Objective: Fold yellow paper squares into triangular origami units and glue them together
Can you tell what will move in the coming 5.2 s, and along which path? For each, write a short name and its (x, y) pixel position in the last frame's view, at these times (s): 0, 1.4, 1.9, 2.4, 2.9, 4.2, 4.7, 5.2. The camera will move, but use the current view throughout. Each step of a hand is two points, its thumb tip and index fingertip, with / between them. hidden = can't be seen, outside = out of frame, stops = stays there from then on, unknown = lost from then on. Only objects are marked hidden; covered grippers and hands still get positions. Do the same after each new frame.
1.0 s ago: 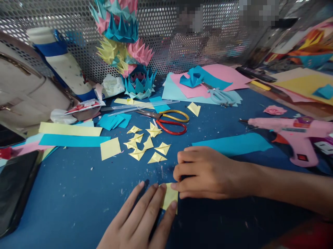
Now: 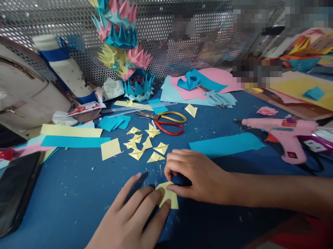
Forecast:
yellow folded origami unit: (168, 195) (169, 193) (169, 192) (169, 196) (164, 191) (183, 209) (169, 193) (171, 191)
left hand: (172, 245)/(171, 203) (160, 188)/(156, 196) (163, 193)/(161, 191) (162, 198)/(165, 196) (170, 222)/(173, 209) (178, 230)/(180, 214) outside/(194, 239) outside/(183, 217)
right hand: (166, 185)/(172, 180) (175, 193)/(167, 182) (176, 184)/(172, 181) (176, 197)/(177, 194) (171, 190)/(173, 191) (168, 193)/(166, 191) (174, 181)/(180, 183) (173, 180)/(177, 181)

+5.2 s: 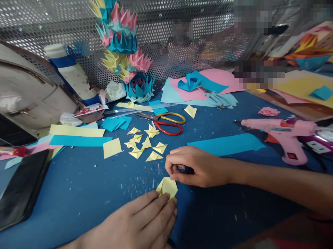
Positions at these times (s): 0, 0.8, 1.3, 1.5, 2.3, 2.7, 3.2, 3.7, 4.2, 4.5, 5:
left hand: (175, 243)/(178, 213) (174, 237)/(172, 206) (171, 242)/(173, 203) (172, 245)/(176, 203) (169, 234)/(176, 207) (169, 229)/(178, 204) (168, 228)/(176, 203) (169, 230)/(178, 202) (172, 234)/(178, 201) (173, 232)/(177, 201) (171, 229)/(177, 200)
right hand: (170, 178)/(174, 179) (174, 184)/(173, 185) (175, 184)/(173, 185) (175, 182)/(174, 185) (170, 181)/(171, 180) (166, 182)/(169, 180) (164, 182)/(168, 178) (164, 176)/(169, 178) (176, 187)/(175, 186) (183, 191)/(178, 187) (177, 180)/(172, 178)

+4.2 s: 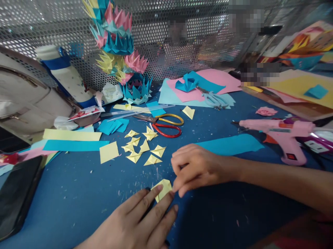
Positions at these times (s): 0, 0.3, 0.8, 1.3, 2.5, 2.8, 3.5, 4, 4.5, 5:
yellow folded origami unit: (163, 190) (163, 190) (162, 189) (162, 192) (164, 193) (162, 194) (164, 201) (163, 204) (164, 205) (164, 209)
left hand: (172, 244)/(177, 207) (173, 241)/(177, 207) (171, 238)/(177, 206) (167, 237)/(174, 208) (163, 220)/(170, 202) (158, 189)/(155, 184) (160, 195)/(157, 193) (159, 197)/(156, 193) (156, 194)/(157, 190) (152, 201)/(154, 199)
right hand: (175, 193)/(174, 191) (182, 198)/(177, 192) (176, 185)/(171, 183) (176, 194)/(173, 189) (176, 213)/(167, 191) (173, 205)/(167, 191) (163, 196)/(166, 184) (163, 198)/(165, 187) (164, 197)/(167, 190) (163, 207)/(168, 192)

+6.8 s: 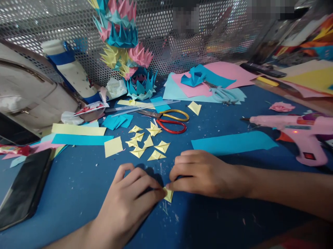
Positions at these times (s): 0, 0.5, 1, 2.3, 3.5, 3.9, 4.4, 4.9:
left hand: (160, 190)/(169, 195) (163, 201)/(169, 198) (156, 220)/(166, 204) (157, 195)/(170, 192) (168, 212)/(167, 198) (167, 228)/(165, 205) (166, 234)/(165, 208) (166, 231)/(166, 208)
right hand: (177, 183)/(169, 187) (179, 187)/(173, 191) (181, 194)/(180, 187) (170, 197)/(170, 189) (166, 186)/(166, 188) (169, 189)/(165, 188) (170, 185)/(168, 191) (171, 185)/(171, 188)

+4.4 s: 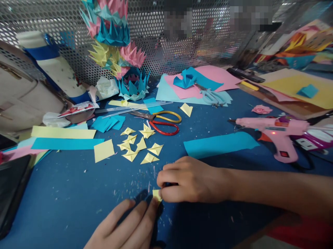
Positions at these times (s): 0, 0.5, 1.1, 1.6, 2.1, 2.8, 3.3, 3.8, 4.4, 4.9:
yellow folded origami unit: (157, 196) (157, 196) (158, 193) (158, 194) (156, 193) (158, 193) (158, 193) (158, 200) (161, 203) (163, 196)
left hand: (160, 239)/(158, 212) (159, 237)/(159, 212) (157, 224)/(156, 202) (157, 217)/(159, 200) (156, 232)/(159, 207) (156, 236)/(160, 207) (154, 231)/(160, 205) (154, 198)/(150, 196) (159, 202)/(157, 198) (160, 197)/(158, 204)
right hand: (163, 189)/(161, 194) (164, 188)/(164, 191) (158, 190)/(164, 189) (162, 192)/(166, 190) (165, 184)/(167, 190) (167, 196)/(168, 192) (167, 195)/(171, 193) (165, 204)/(166, 192) (167, 212)/(166, 201) (164, 210)/(167, 188)

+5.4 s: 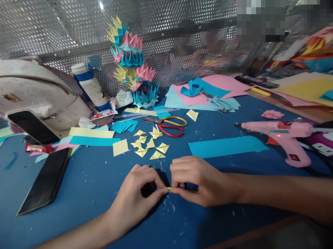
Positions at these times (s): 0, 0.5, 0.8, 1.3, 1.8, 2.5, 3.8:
yellow folded origami unit: (170, 190) (143, 153) (142, 150) stops
yellow paper square: (121, 147) (121, 147) (121, 147) (120, 146) (147, 156) (172, 177) (164, 178)
left hand: (169, 186)/(164, 196) (142, 154)/(139, 153) (130, 146)/(133, 139) (120, 147)/(115, 144) (139, 153)/(136, 154) (162, 195)/(170, 191) (158, 188)/(163, 179)
right hand: (171, 189)/(179, 193) (171, 182)/(169, 184) (173, 179)/(169, 185) (174, 178)/(169, 186) (171, 168)/(169, 169) (170, 171)/(175, 171) (173, 186)/(164, 182)

